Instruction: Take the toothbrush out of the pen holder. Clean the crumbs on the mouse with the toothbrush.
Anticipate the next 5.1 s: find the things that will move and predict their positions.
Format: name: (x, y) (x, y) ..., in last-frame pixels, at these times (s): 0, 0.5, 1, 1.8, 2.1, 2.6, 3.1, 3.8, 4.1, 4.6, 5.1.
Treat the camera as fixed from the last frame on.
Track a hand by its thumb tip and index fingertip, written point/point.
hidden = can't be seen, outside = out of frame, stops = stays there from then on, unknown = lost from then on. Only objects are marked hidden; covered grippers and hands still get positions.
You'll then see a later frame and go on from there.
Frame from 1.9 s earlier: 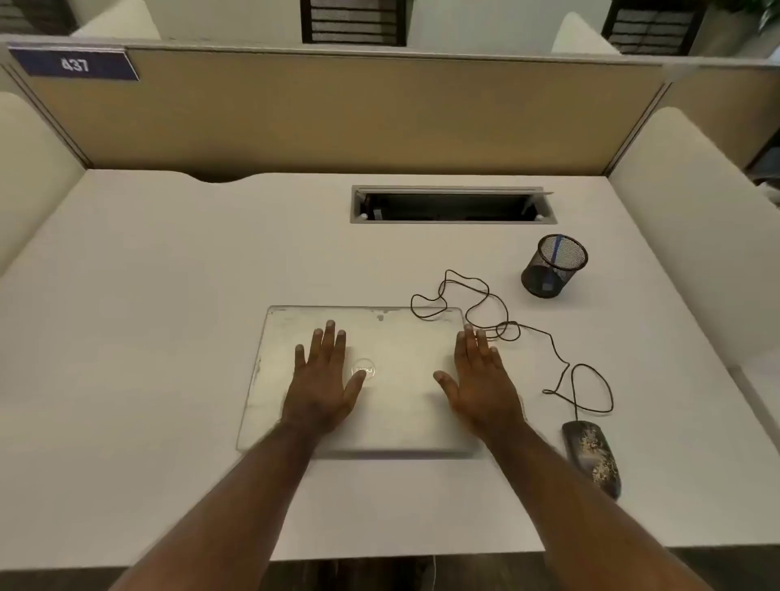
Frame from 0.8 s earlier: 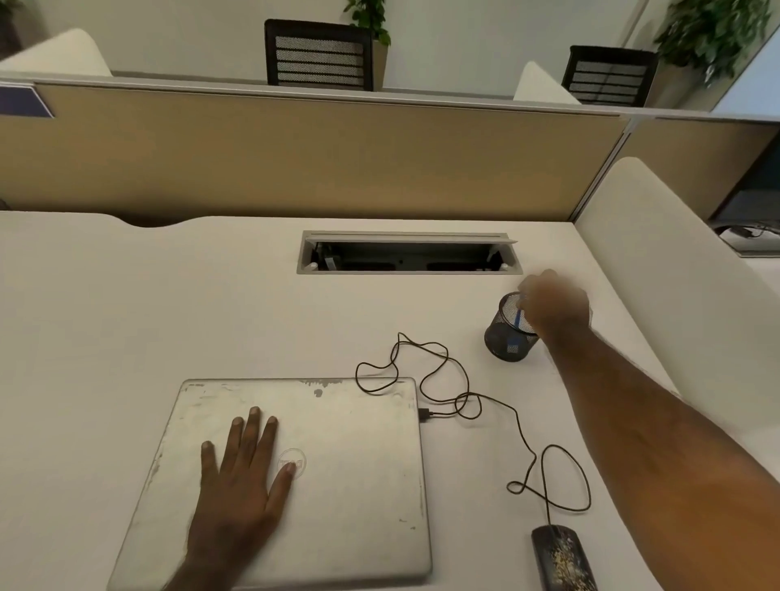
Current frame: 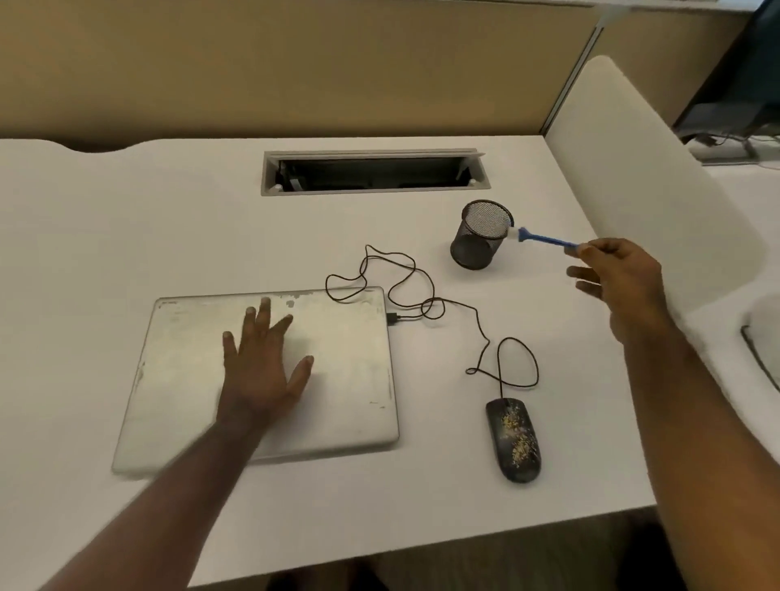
blue toothbrush: (555, 241) (635, 380) (653, 412) (649, 416) (643, 435) outside outside outside outside outside outside
black wired mouse: (514, 439) (514, 439) (515, 439) (515, 441) (507, 460) (498, 580) outside outside outside outside outside
left hand: (308, 357)/(286, 322) (531, 506)/(509, 391) (533, 497)/(503, 388) (529, 496)/(505, 388) (525, 524)/(499, 405) outside/(501, 529) outside outside outside outside outside
right hand: (582, 245)/(584, 245) (673, 408)/(663, 400) (691, 439)/(690, 433) (688, 442)/(686, 434) (687, 459)/(681, 449) outside outside outside outside outside outside

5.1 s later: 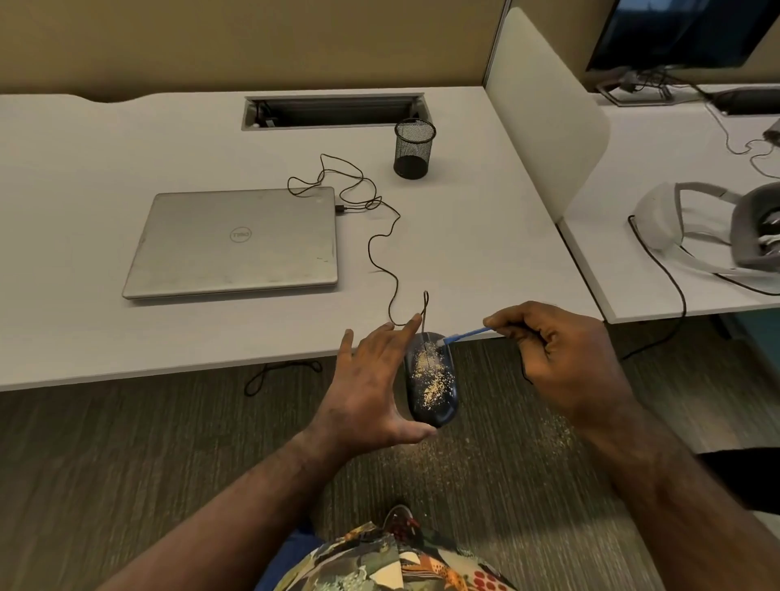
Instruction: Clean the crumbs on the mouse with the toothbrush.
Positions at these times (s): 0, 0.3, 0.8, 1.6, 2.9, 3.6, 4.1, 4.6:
blue toothbrush: (475, 331) (475, 330) (482, 325) (474, 322) (485, 338) (490, 347) (495, 354) (497, 349)
right hand: (516, 331)/(494, 318) (514, 332)/(492, 318) (518, 327)/(497, 311) (503, 325)/(487, 309) (524, 338)/(504, 324) (526, 349)/(507, 333) (532, 352)/(515, 338) (535, 352)/(521, 336)

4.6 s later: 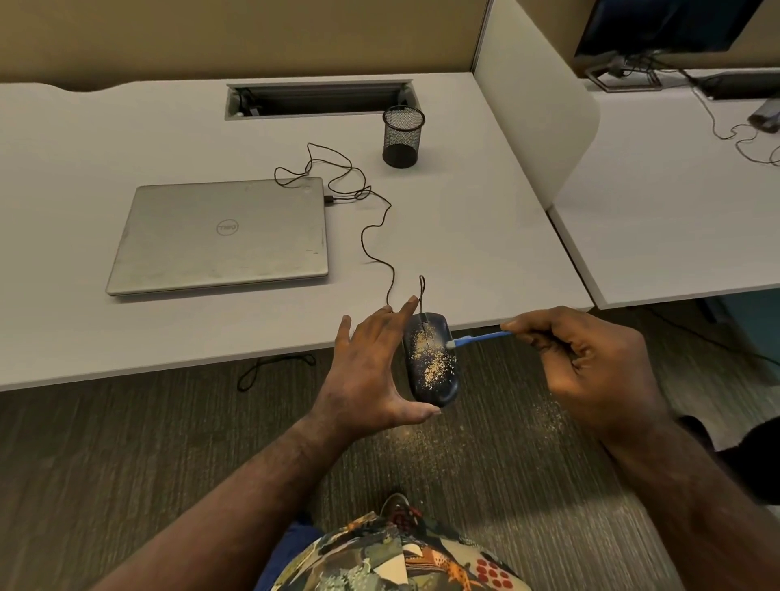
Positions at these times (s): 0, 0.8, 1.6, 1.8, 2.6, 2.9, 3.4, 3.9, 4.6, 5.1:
blue toothbrush: (490, 336) (493, 345) (500, 365) (499, 357) (476, 384) (490, 379) (491, 379) (506, 373) (519, 368) (518, 328)
right hand: (527, 338)/(514, 323) (527, 349)/(514, 333) (533, 367)/(517, 354) (535, 362)/(519, 348) (504, 389)/(499, 365) (521, 384)/(514, 357) (521, 387)/(516, 361) (537, 382)/(532, 356) (547, 376)/(547, 351) (546, 342)/(537, 316)

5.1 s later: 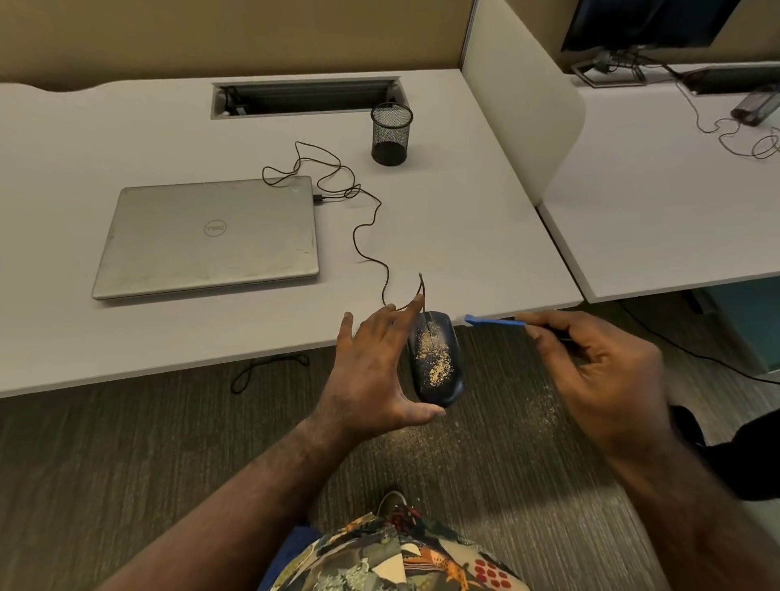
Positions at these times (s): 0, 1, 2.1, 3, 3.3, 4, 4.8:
blue toothbrush: (507, 323) (481, 314) (491, 329) (498, 331) (500, 341) (497, 340) (511, 352)
right hand: (535, 336)/(526, 311) (524, 308)/(501, 297) (538, 325)/(511, 311) (542, 332)/(523, 316) (542, 342)/(518, 324) (540, 345)/(517, 327) (550, 356)/(531, 338)

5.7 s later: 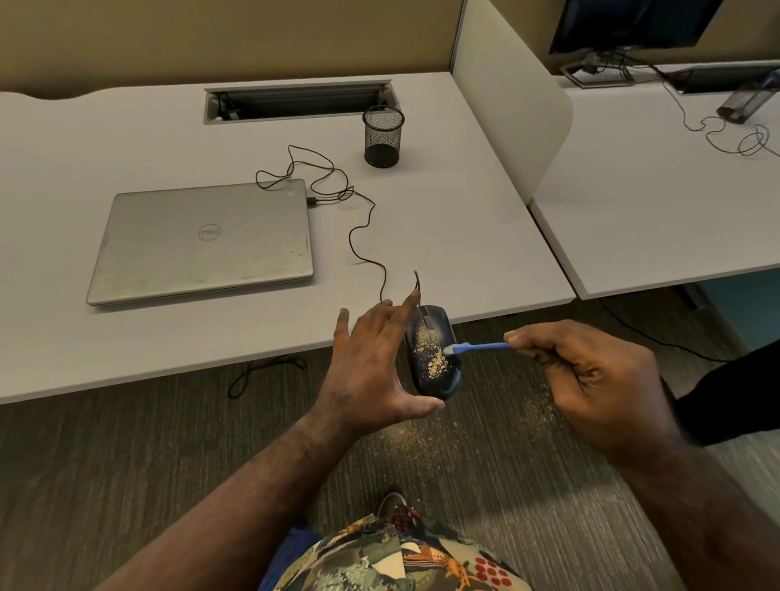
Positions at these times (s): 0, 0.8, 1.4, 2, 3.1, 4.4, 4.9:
blue toothbrush: (494, 346) (463, 378) (504, 359) (466, 374) (509, 360) (477, 310) (464, 316)
right hand: (531, 351)/(516, 337) (491, 388)/(483, 362) (532, 367)/(529, 341) (489, 383)/(483, 362) (549, 375)/(531, 351) (508, 321)/(489, 303) (501, 324)/(477, 305)

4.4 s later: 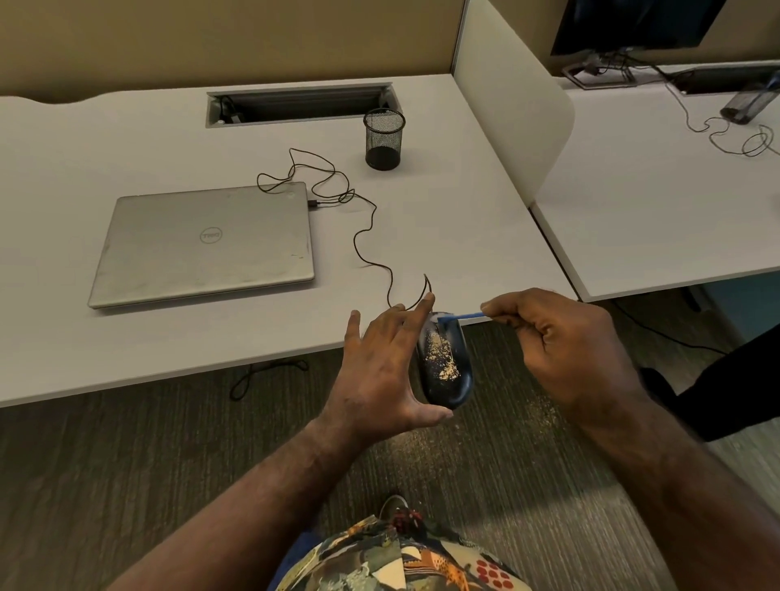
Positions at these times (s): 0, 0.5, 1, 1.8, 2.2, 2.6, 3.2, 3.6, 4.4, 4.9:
blue toothbrush: (477, 314) (463, 321) (453, 334) (473, 316) (479, 326) (484, 327) (478, 311) (479, 311) (490, 311) (489, 328)
right hand: (508, 325)/(488, 307) (500, 329)/(477, 309) (495, 348)/(469, 327) (515, 319)/(490, 303) (526, 324)/(497, 311) (530, 330)/(503, 314) (516, 318)/(492, 300) (520, 319)/(496, 299) (530, 314)/(507, 297) (536, 336)/(508, 318)

